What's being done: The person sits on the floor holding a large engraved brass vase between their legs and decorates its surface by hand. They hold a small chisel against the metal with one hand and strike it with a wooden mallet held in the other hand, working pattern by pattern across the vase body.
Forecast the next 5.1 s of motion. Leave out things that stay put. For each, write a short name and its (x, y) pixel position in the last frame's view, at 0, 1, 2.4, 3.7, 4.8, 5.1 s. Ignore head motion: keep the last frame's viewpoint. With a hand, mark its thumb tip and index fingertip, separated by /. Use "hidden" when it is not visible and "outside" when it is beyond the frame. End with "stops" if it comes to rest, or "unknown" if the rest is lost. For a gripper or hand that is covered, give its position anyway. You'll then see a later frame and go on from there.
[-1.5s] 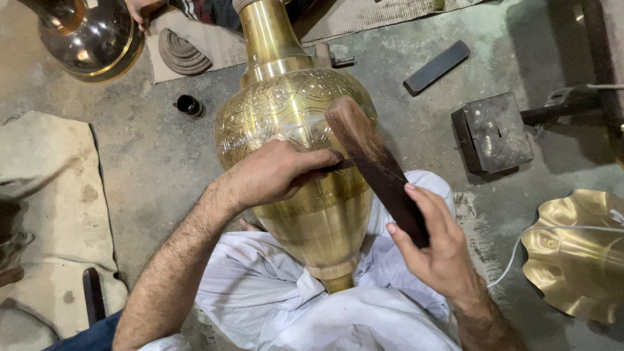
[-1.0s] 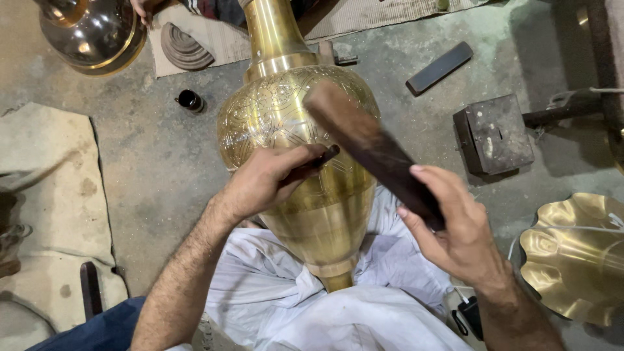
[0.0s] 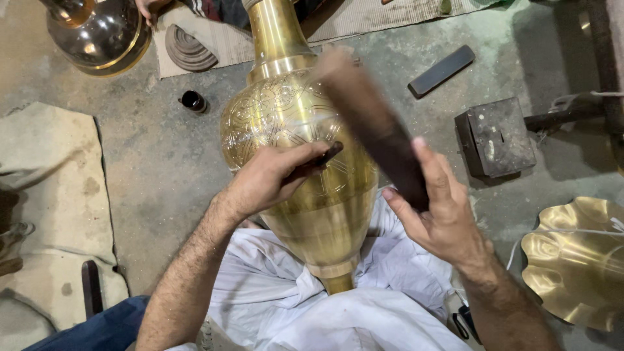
dark wooden mallet stick: (375, 132) (297, 140) (313, 126) (328, 123) (373, 168) (407, 189)
small metal chisel: (327, 154) (289, 172) (302, 152) (312, 152) (332, 169) (338, 171)
left hand: (311, 174)/(326, 149) (303, 174)/(293, 154) (308, 172)/(301, 147) (308, 169)/(310, 146) (322, 180)/(337, 161) (324, 182)/(342, 166)
right hand: (384, 195)/(415, 140) (354, 166)/(304, 122) (371, 160)/(341, 110) (369, 174)/(358, 117) (387, 217)/(412, 181) (386, 225)/(424, 194)

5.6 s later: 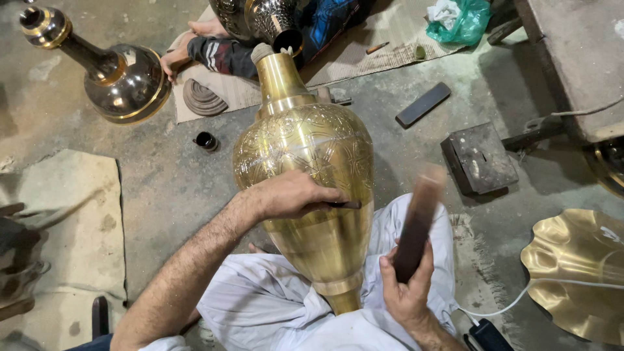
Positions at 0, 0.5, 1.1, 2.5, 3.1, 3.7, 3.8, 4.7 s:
dark wooden mallet stick: (417, 226) (385, 226) (375, 214) (388, 194) (345, 152) (317, 167) (303, 170) (312, 161)
small metal chisel: (343, 205) (347, 216) (338, 194) (337, 194) (314, 185) (290, 197) (287, 210) (290, 203)
left hand: (322, 207)/(349, 199) (322, 210)/(352, 212) (323, 205)/(345, 188) (320, 206)/(338, 190) (308, 199)/(315, 178) (304, 203)/(301, 186) (302, 204)/(295, 188) (300, 211)/(286, 201)
right hand: (381, 258)/(417, 230) (373, 260)/(402, 230) (379, 256)/(397, 219) (396, 220)/(409, 204) (369, 174)/(376, 153) (350, 161)/(337, 146) (342, 164)/(329, 151) (333, 165)/(331, 149)

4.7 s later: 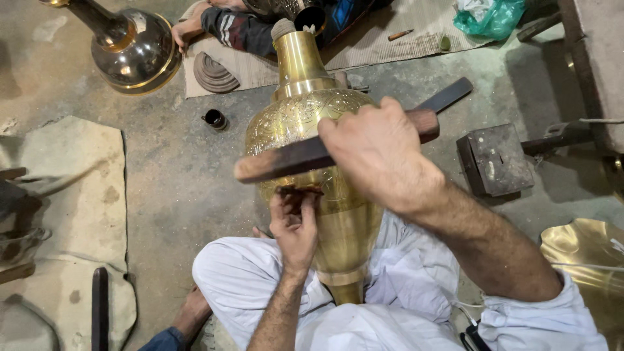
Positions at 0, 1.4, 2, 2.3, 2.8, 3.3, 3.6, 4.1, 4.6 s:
dark wooden mallet stick: (327, 149) (308, 145) (378, 142) (376, 188) (378, 187) (385, 173) (423, 127) (399, 135) (383, 157)
small metal chisel: (297, 190) (300, 174) (331, 175) (328, 191) (322, 161) (330, 163) (333, 164) stops
left hand: (308, 199)/(294, 187) (311, 188)/(305, 174) (323, 190)/(335, 170) (325, 198)/(345, 184) (319, 180)/(326, 154) (325, 180)/(334, 155) (325, 182)/(335, 157) (323, 182)/(335, 157) (325, 183)/(338, 164)
right hand: (349, 155)/(349, 138) (348, 144)/(342, 133) (403, 182)/(398, 147) (399, 200)/(406, 180) (384, 217)/(396, 196) (416, 197)/(418, 178) (402, 172)/(415, 155) (405, 169)/(413, 146) (406, 177)/(409, 155)

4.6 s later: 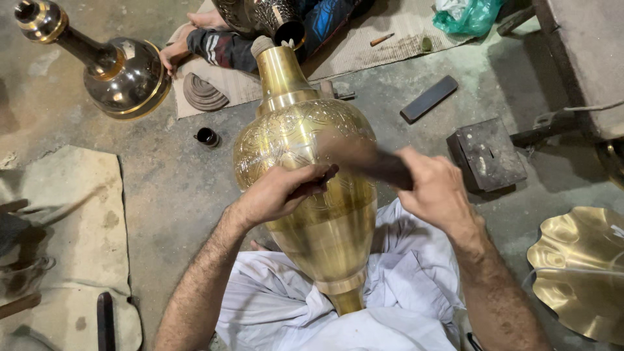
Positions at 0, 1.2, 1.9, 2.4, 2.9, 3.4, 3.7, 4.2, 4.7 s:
dark wooden mallet stick: (372, 162) (333, 146) (378, 196) (379, 174) (377, 171) (352, 136) (334, 119) (325, 130) (317, 149)
small metal chisel: (326, 175) (310, 175) (316, 176) (323, 183) (317, 158) (320, 157) (318, 156) (314, 157) (310, 168)
left hand: (316, 192)/(328, 172) (307, 195)/(310, 172) (312, 196)/(319, 171) (314, 195)/(325, 174) (318, 176)/(317, 151) (316, 177)/(315, 152) (313, 178)/(313, 153) (310, 179)/(310, 157) (311, 180)/(306, 158)
right hand: (397, 180)/(398, 158) (382, 159)/(374, 140) (384, 231)/(393, 208) (405, 197)/(413, 176) (396, 217)/(397, 166) (388, 179)/(387, 134) (377, 175)/(379, 128) (374, 180)/(367, 137) (366, 185)/(355, 144)

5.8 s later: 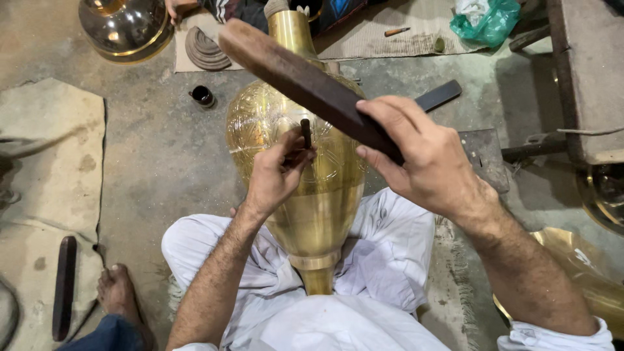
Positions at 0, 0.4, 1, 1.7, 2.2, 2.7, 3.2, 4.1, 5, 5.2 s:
dark wooden mallet stick: (317, 93) (322, 111) (341, 101) (345, 92) (363, 102) (370, 145) (386, 165) (399, 169) (362, 136) (347, 136)
small metal chisel: (306, 135) (310, 135) (317, 133) (319, 134) (326, 135) (335, 146) (345, 153) (343, 157) (325, 142) (316, 145)
left hand: (308, 156)/(303, 130) (311, 152)/(309, 132) (319, 146)/(323, 115) (313, 149)/(321, 119) (322, 154)/(327, 129) (330, 160)/(343, 141) (331, 168)/(354, 149) (328, 170)/(351, 153) (319, 161)/(328, 136) (315, 159)/(319, 133)
right hand: (361, 149)/(365, 101) (365, 155)/(362, 114) (371, 148)/(378, 107) (378, 156)/(387, 109) (384, 160)/(399, 121) (382, 195)/(400, 163) (383, 216)/(407, 194) (388, 218)/(413, 194) (387, 186)/(394, 145) (389, 188)/(379, 142)

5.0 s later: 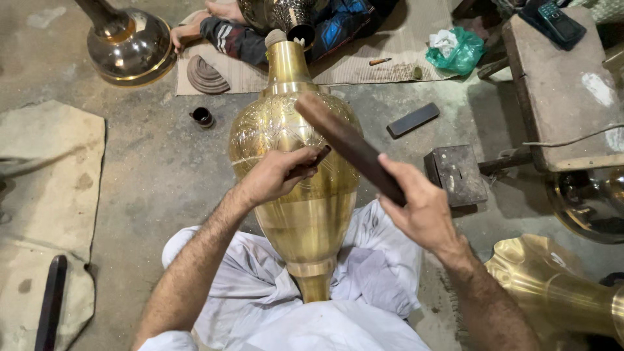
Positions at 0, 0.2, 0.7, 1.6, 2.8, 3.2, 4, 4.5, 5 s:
dark wooden mallet stick: (353, 150) (340, 150) (310, 142) (326, 148) (324, 126) (360, 122) (375, 205) (375, 212) (362, 206)
small metal chisel: (320, 156) (311, 159) (300, 163) (291, 168) (309, 156) (322, 159) (342, 185) (319, 165) (338, 202)
left hand: (315, 174)/(323, 151) (310, 172)/(314, 148) (302, 171)/(300, 146) (300, 175)/(288, 160) (308, 171)/(312, 144) (315, 174)/(330, 145) (332, 196)/(354, 182) (315, 183)/(322, 159) (317, 204)/(343, 196)
right hand: (378, 196)/(382, 158) (379, 197)/(369, 154) (370, 169)/(338, 135) (381, 174)/(345, 139) (373, 168)/(367, 127) (374, 172)/(389, 139) (360, 229)/(382, 210) (357, 235)/(369, 218) (352, 230)/(368, 211)

